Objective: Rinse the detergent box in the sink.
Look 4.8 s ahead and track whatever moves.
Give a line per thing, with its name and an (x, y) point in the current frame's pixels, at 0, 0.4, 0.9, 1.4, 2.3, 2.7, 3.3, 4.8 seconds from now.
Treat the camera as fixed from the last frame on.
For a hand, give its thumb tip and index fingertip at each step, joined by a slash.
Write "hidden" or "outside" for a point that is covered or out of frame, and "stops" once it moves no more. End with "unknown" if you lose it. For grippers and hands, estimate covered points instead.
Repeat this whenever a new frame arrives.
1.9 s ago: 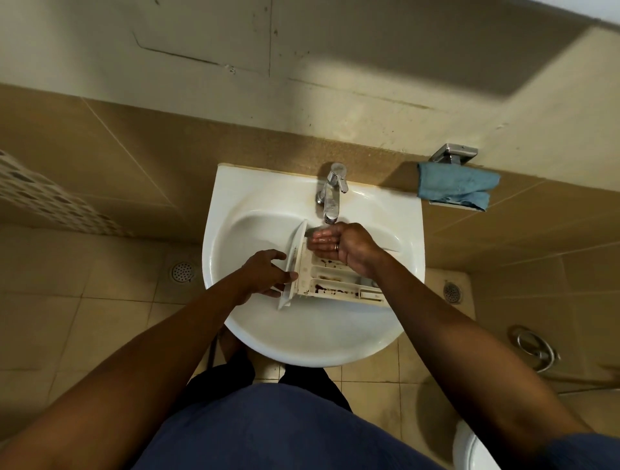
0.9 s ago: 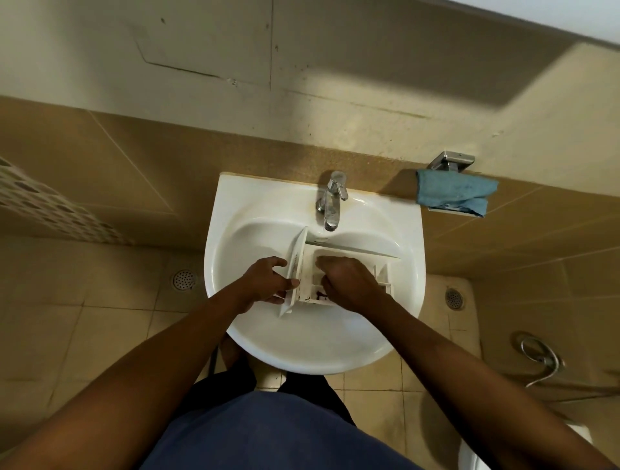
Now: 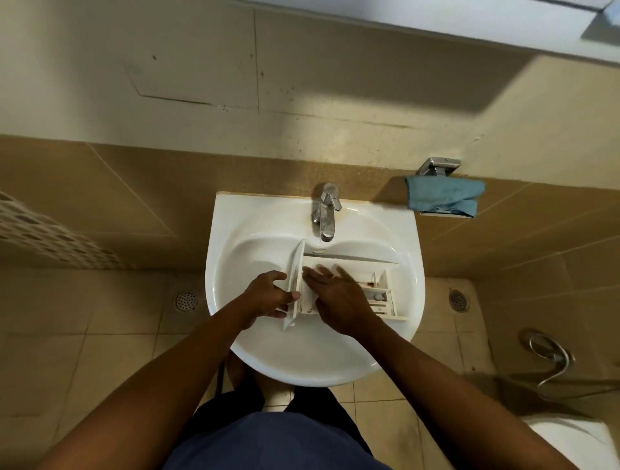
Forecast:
right hand: (321, 303)/(312, 276) (322, 290)/(322, 281) (331, 241)/(317, 235) (332, 242)/(313, 238) (319, 266)/(308, 268) (316, 297)/(304, 281) (315, 292)/(313, 283) (333, 241)/(328, 242)

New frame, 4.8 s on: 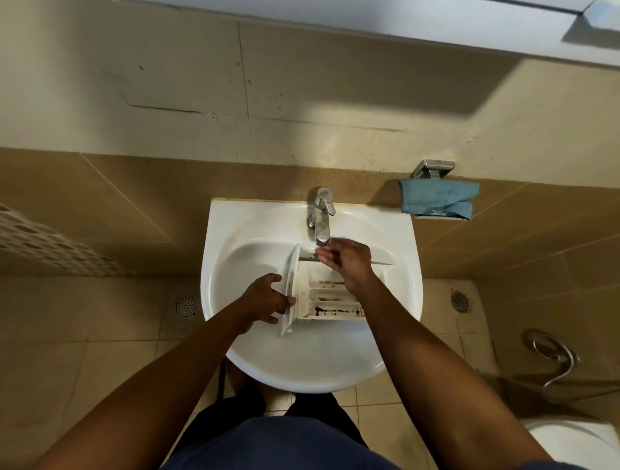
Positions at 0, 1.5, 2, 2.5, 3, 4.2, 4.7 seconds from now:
right hand: (329, 246)/(323, 246) (311, 301)/(305, 312) (317, 304)/(326, 319) (309, 343)/(299, 313) (318, 352)/(309, 322) (320, 243)/(310, 241) (318, 239)/(305, 247)

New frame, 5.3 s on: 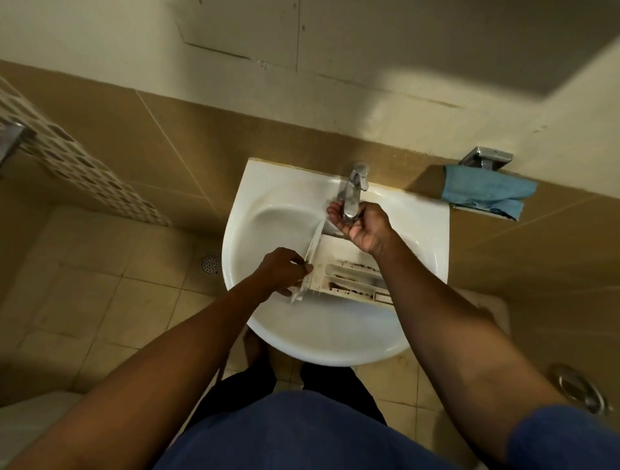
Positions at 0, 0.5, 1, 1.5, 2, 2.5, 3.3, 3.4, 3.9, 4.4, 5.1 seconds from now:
left hand: (312, 267)/(304, 264) (312, 268)/(306, 269) (313, 267)/(306, 269) (311, 266)/(305, 269) (311, 267)/(305, 268) (312, 267)/(312, 243) stops
right hand: (349, 216)/(334, 208) (347, 264)/(328, 260) (332, 271)/(319, 271) (327, 278)/(312, 274) (332, 246)/(321, 240) (355, 218)/(343, 214) (352, 223)/(334, 223) (354, 224)/(339, 222) (354, 228)/(331, 233) (339, 247)/(325, 245) (329, 259)/(328, 246)

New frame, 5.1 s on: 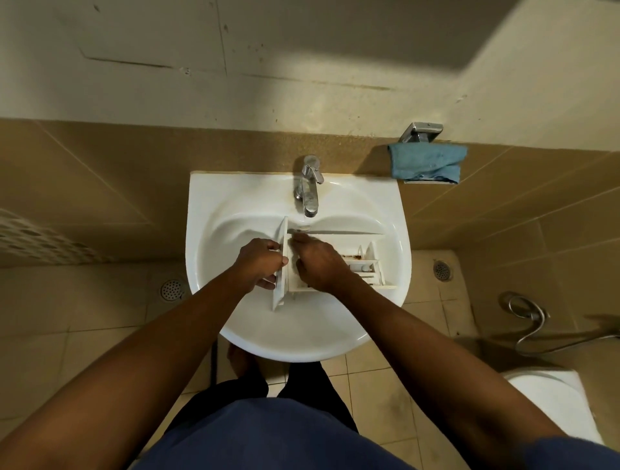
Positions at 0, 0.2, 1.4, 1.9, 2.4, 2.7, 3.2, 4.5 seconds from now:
right hand: (301, 258)/(296, 246) (310, 269)/(308, 264) (314, 297)/(292, 286) (312, 297)/(295, 285) (302, 216)/(296, 214) (307, 208)/(289, 210) (309, 211)/(291, 210) (310, 300)/(299, 271)

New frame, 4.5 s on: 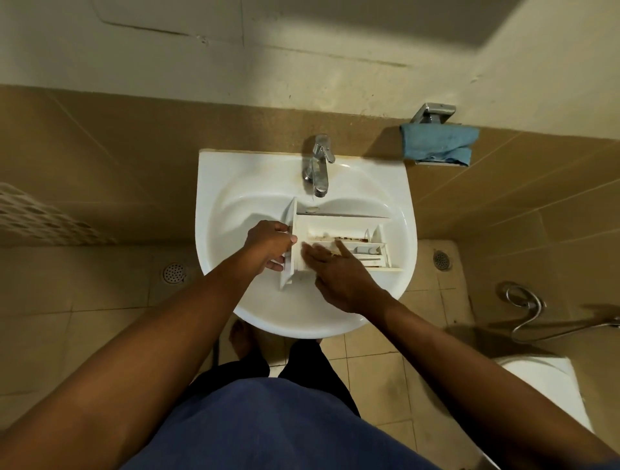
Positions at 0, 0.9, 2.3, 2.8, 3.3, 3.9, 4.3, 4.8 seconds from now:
left hand: (294, 240)/(288, 229) (295, 239)/(289, 229) (295, 239)/(285, 230) (295, 239)/(288, 238) (295, 239)/(287, 241) stops
right hand: (318, 279)/(307, 251) (314, 247)/(317, 237) (307, 235)/(318, 241) (322, 186)/(309, 193) (318, 180)/(298, 188) (318, 196)/(300, 203) (317, 251)/(306, 265) (326, 248)/(314, 261)

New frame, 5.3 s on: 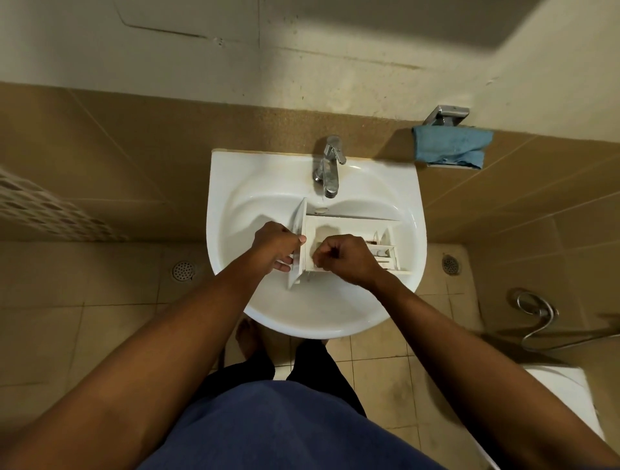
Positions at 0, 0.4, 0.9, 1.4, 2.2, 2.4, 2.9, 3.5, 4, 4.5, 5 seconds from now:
right hand: (323, 259)/(321, 261) (327, 276)/(319, 269) (322, 275)/(322, 269) (326, 272)/(323, 273) (325, 282)/(317, 268) (339, 267)/(341, 268) (327, 182)/(312, 187) (331, 180)/(308, 184) (330, 201)/(313, 207) (338, 203)/(318, 212) (328, 213)/(317, 210)

